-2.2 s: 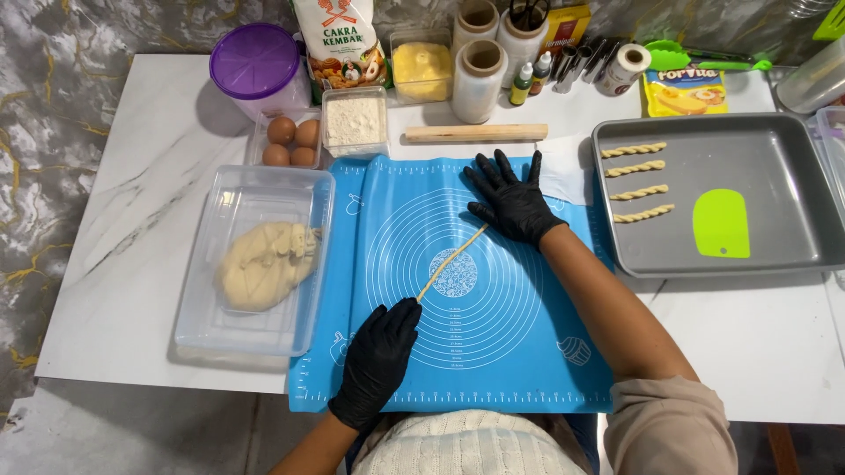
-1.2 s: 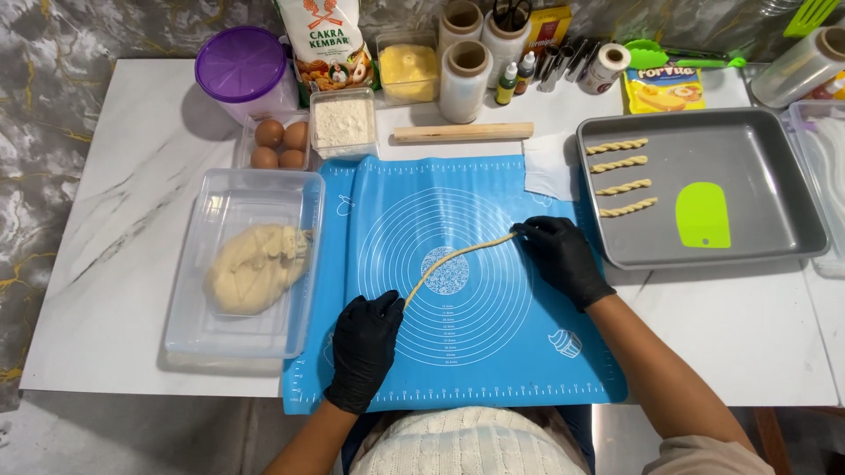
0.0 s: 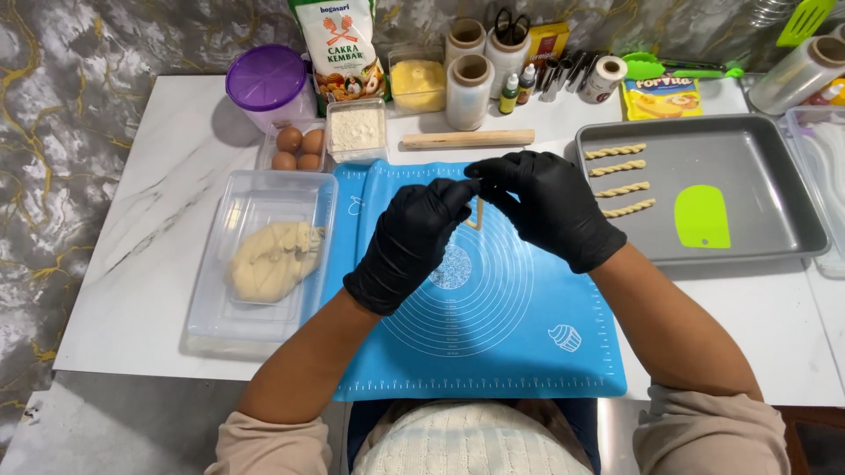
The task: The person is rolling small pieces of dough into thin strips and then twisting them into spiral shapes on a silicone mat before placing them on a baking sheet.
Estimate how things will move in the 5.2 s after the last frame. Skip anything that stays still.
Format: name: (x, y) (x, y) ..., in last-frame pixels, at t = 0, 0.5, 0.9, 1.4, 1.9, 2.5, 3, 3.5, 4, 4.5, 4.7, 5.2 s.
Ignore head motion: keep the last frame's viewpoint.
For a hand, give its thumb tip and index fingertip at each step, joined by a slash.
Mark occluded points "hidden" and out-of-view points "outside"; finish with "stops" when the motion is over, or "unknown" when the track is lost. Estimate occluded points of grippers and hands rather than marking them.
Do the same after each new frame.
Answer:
left hand: (464, 204)/(479, 186) (476, 183)/(489, 161) (468, 177)/(488, 141) (485, 183)/(488, 179) (486, 187)/(491, 187) (476, 189)/(480, 183) (469, 193)/(476, 186) (460, 196)/(472, 191) (454, 200)/(467, 197) (453, 202)/(449, 207) (456, 209)/(462, 208) (447, 211)/(453, 202)
right hand: (480, 189)/(469, 167) (490, 181)/(486, 125) (491, 180)/(493, 109) (518, 181)/(504, 154) (500, 234)/(478, 230) (496, 247)/(485, 223) (499, 244)/(493, 231) (490, 248)/(485, 230) (509, 235)/(496, 223) (500, 240)/(493, 227) (494, 243)/(492, 227) (491, 246)/(491, 227)

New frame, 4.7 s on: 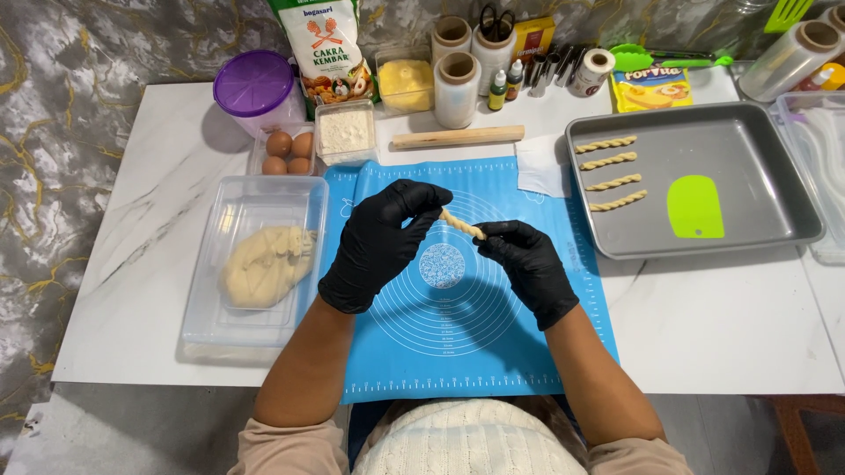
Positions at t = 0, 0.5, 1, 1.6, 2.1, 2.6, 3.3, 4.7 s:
thin dough strip: (461, 224) (462, 227) (461, 231) (476, 244) (485, 251) stops
left hand: (442, 206)/(448, 205) (434, 208)/(440, 200) (424, 217)/(433, 211) (444, 247)/(448, 241) (450, 261)/(453, 257) (449, 261)/(450, 258) (447, 265)/(447, 264) (449, 264)/(457, 256)
right hand: (485, 239)/(482, 224) (482, 243)/(482, 224) (486, 238)/(488, 220) (508, 249)/(506, 234) (511, 247)/(506, 239) stops

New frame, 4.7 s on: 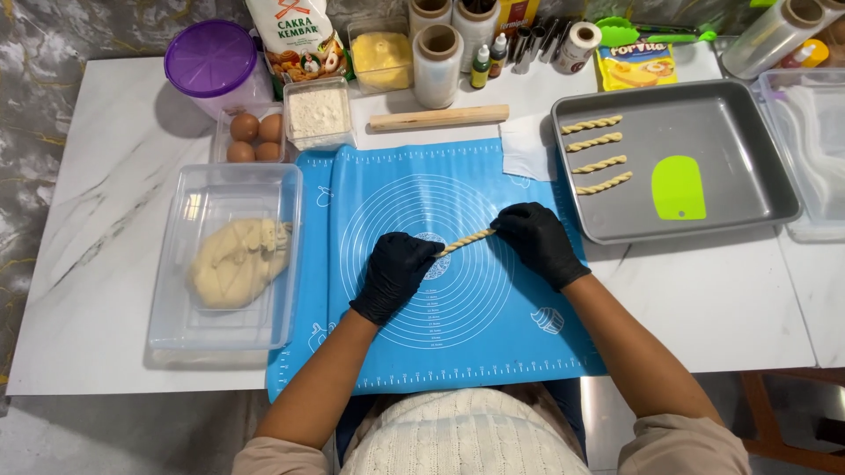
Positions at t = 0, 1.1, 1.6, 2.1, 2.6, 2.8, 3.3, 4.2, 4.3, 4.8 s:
right hand: (494, 230)/(493, 225) (492, 238)/(488, 228) (496, 241)/(487, 229) (599, 187)/(606, 174) (654, 207)/(717, 192) (656, 205)/(726, 189) (656, 208)/(724, 187) (654, 203)/(741, 158) (676, 164)/(725, 171) (655, 186)/(730, 152)

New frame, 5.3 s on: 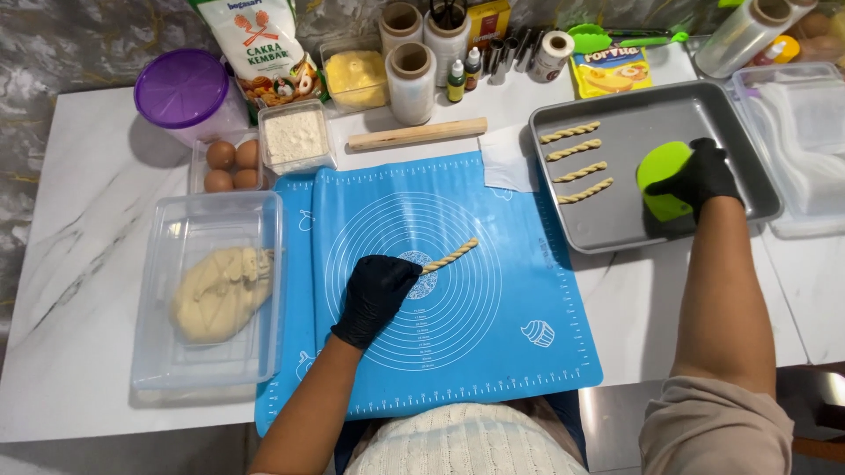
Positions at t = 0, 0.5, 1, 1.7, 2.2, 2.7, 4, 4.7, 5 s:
green dough scraper: (667, 179) (467, 257) (426, 263) (413, 254) (464, 244) (484, 171) stops
left hand: (422, 272)/(419, 268) (415, 276)/(412, 269) (415, 275)/(407, 279) (413, 276)/(405, 274) (383, 255)/(379, 251) (412, 270)/(407, 251) (423, 271)/(423, 262) stops
right hand: (645, 189)/(694, 144) (464, 260)/(471, 243) (432, 282)/(434, 244) (429, 281)/(425, 246) (460, 244)/(466, 214) (483, 188)/(503, 143) (475, 251)/(464, 239) stops

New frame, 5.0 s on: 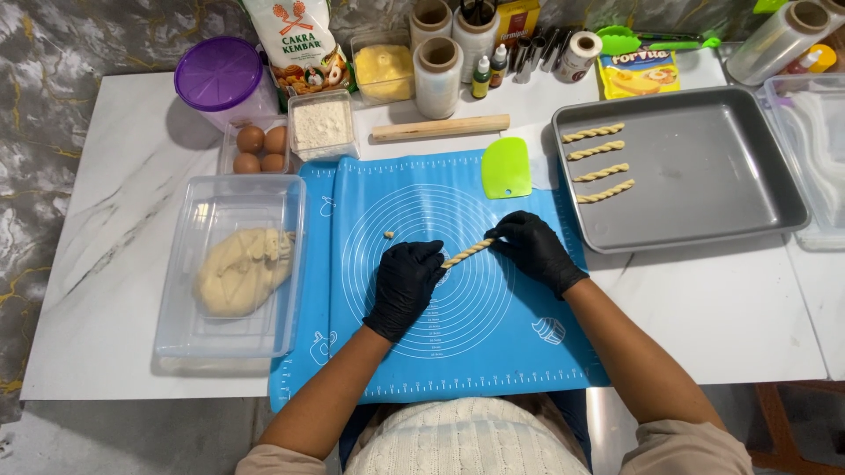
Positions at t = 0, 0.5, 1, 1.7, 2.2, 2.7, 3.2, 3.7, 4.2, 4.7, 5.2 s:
thin dough strip: (467, 252) (468, 254) (532, 233) (625, 207) (620, 208) (630, 206) (621, 206) (607, 213) stops
small dough offcut: (388, 235) (388, 235) (388, 235) (388, 235) (388, 235) (388, 235) (388, 235) (388, 235) (388, 235) (388, 235) (407, 231)
left hand: (442, 267)/(442, 258) (442, 265)/(448, 254) (495, 241)/(502, 232) (594, 203)/(593, 206) (588, 197)/(588, 194) (612, 187)/(605, 198) (597, 191)/(591, 195) (583, 199)/(577, 196) (458, 223)/(459, 218) (392, 248)/(391, 218) (409, 239)/(405, 223)
right hand: (489, 246)/(486, 236) (492, 249)/(486, 237) (547, 231)/(549, 216) (641, 211)/(644, 197) (644, 208)/(645, 197) (647, 210)/(643, 199) (648, 209)/(643, 195) (660, 221)/(649, 193) (604, 222)/(599, 210) (502, 220)/(498, 197) (418, 251)/(408, 220)

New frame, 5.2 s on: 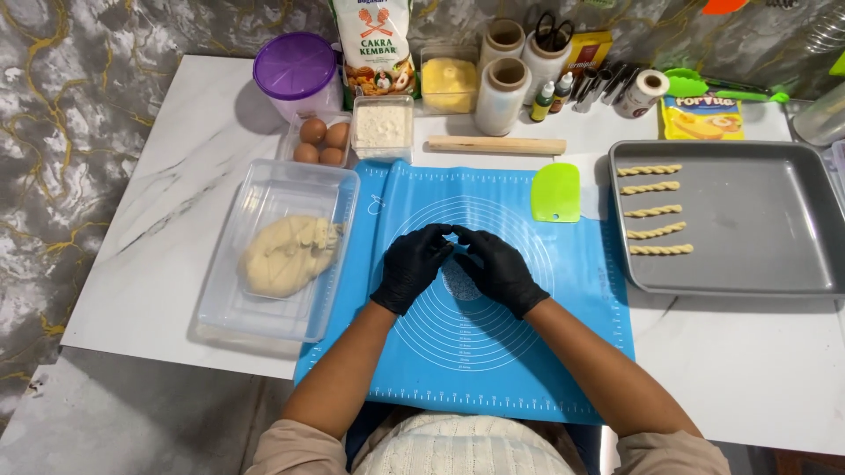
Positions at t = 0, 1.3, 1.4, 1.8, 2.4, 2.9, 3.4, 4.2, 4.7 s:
small dough offcut: (450, 239) (340, 229) (327, 230) hidden hidden hidden hidden hidden hidden
clear rectangular container lid: (279, 248) (275, 238) (261, 238) stops
left hand: (453, 246)/(451, 230) (309, 293)/(302, 284) (288, 289)/(279, 279) (282, 288)/(272, 278) (292, 285)/(284, 277) (294, 286)/(286, 279) stops
right hand: (459, 259)/(455, 228) (355, 247)/(344, 238) (340, 238)/(327, 225) (316, 260)/(311, 217) (299, 260)/(301, 228) (310, 263)/(313, 238) (327, 249)/(325, 236) (327, 250)/(320, 232) (328, 252)/(326, 236)

